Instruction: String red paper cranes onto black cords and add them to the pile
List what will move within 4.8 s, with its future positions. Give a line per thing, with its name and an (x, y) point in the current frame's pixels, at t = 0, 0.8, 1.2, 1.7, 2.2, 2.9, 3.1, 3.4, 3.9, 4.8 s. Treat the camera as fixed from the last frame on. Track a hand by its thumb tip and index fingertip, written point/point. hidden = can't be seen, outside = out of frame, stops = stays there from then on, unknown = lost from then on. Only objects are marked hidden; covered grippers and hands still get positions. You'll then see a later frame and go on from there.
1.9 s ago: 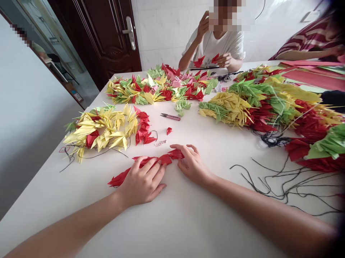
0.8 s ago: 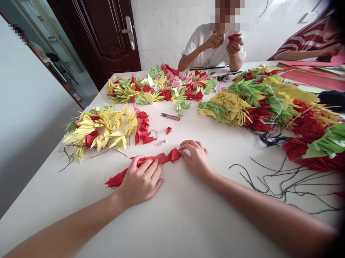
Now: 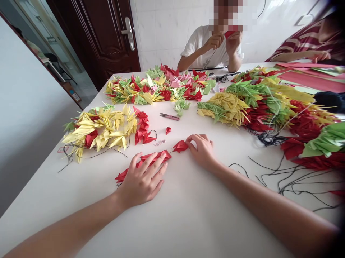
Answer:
string of red paper cranes: (151, 158) (143, 163) (147, 159) (168, 152) (183, 148) (191, 144) (195, 140) (202, 138) (203, 138) (200, 141)
left hand: (163, 177)/(168, 165) (167, 186)/(170, 166) (167, 186)/(169, 167) (158, 172)/(164, 164) (155, 167)/(152, 162) (152, 164)/(153, 167) (147, 162)/(150, 164) (136, 158)/(143, 157) (156, 169)/(151, 172) (167, 186)/(166, 163)
right hand: (188, 142)/(187, 145) (179, 149)/(178, 152) (187, 145)/(186, 148) (200, 134)/(200, 138) (210, 126)/(205, 124) (182, 151)/(176, 146) (188, 146)/(183, 143) (194, 143)/(189, 139) (189, 150)/(179, 147) (178, 171)/(169, 163)

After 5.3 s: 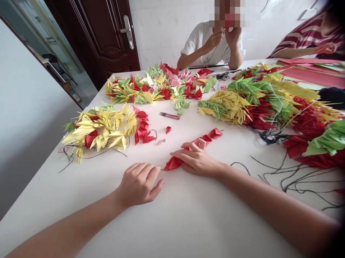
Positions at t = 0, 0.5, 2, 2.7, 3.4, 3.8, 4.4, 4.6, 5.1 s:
string of red paper cranes: (193, 148) (187, 149) (169, 156) (163, 159) (157, 162) (154, 159) (152, 161) stops
left hand: (160, 175)/(154, 172) (167, 186)/(166, 170) (164, 180)/(163, 165) (168, 188)/(169, 166) (169, 190)/(175, 170) (165, 181)/(166, 163) (167, 184)/(166, 166) (165, 181)/(163, 165) (165, 181)/(163, 165)
right hand: (183, 159)/(173, 154) (185, 159)/(174, 149) (190, 155)/(176, 144) (182, 161)/(170, 153) (183, 157)/(171, 145) (187, 156)/(174, 144) (190, 157)/(177, 137) (189, 151)/(183, 147) (187, 155)/(184, 150)

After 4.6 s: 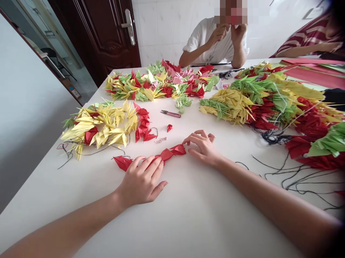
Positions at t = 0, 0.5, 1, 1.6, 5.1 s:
left hand: (166, 179)/(165, 163) (166, 179)/(164, 163) (166, 179)/(164, 164) (166, 179)/(165, 164) (159, 171)/(161, 156)
right hand: (191, 149)/(184, 146) (188, 153)/(185, 149) (185, 152)/(185, 153) (191, 144)/(193, 147) unknown

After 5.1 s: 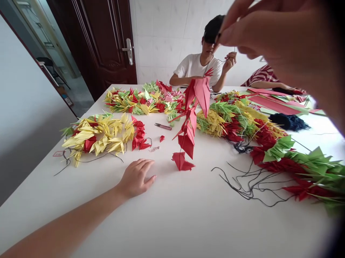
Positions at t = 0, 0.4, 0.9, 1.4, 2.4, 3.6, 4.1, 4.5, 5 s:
string of red paper cranes: hidden (149, 133) (174, 114) (141, 148) (154, 144) (170, 151) stops
single red paper crane: hidden (180, 168) (185, 165) (187, 170) (170, 186) (170, 189) stops
left hand: (154, 175)/(155, 162) (146, 173)/(153, 156) (151, 177)/(149, 179) (181, 195)/(187, 187) (165, 179)/(170, 183) (167, 179)/(170, 179) (169, 179)/(169, 181) stops

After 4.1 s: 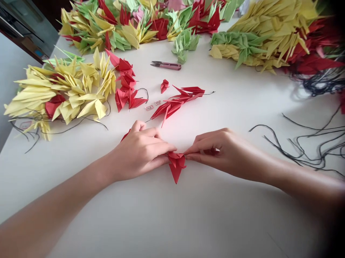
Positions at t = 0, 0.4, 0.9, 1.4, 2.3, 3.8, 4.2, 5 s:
string of red paper cranes: (174, 105) (173, 105) (173, 106) (173, 105) (172, 105) hidden (277, 127) (268, 124)
single red paper crane: (176, 166) (177, 166) (179, 167) (179, 168) (179, 167) (113, 122) (127, 145) (140, 143)
left hand: (173, 153)/(173, 153) (172, 152)/(172, 154) (174, 153)/(171, 155) (177, 155)/(172, 150) (179, 157)/(185, 137) (102, 126)/(97, 129) (116, 151)/(107, 155) (132, 148)/(131, 136)
right hand: (187, 155)/(183, 160) (187, 153)/(188, 164) (189, 155)/(194, 167) (198, 154)/(199, 164) (199, 140)/(203, 155) unknown

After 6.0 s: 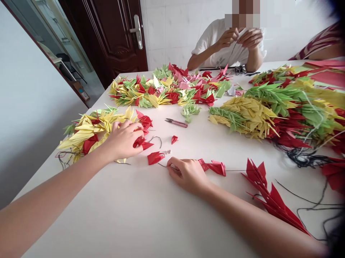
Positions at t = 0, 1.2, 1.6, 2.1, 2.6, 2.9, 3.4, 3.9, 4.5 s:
string of red paper cranes: (259, 185) (259, 186) (261, 189) (266, 197) (260, 207) (244, 196) (233, 194) (230, 196) (230, 195)
black garland cord: (160, 140) (159, 139) (158, 144) (137, 161) (139, 167) (142, 168) (144, 170) stops
left hand: (142, 144)/(140, 142) (144, 142)/(143, 149) (142, 145)/(142, 149) (142, 175)/(140, 179) (156, 197)/(156, 184) (153, 194)/(155, 194) (155, 199)/(155, 199) (157, 203)/(156, 204) (157, 203)/(156, 204)
right hand: (172, 167)/(170, 170) (172, 167)/(170, 171) (175, 165)/(173, 167) (174, 167)/(172, 170) (173, 180)/(172, 185) (173, 180)/(173, 188) (173, 182)/(173, 193) (170, 188)/(171, 199) (171, 187)/(170, 198)

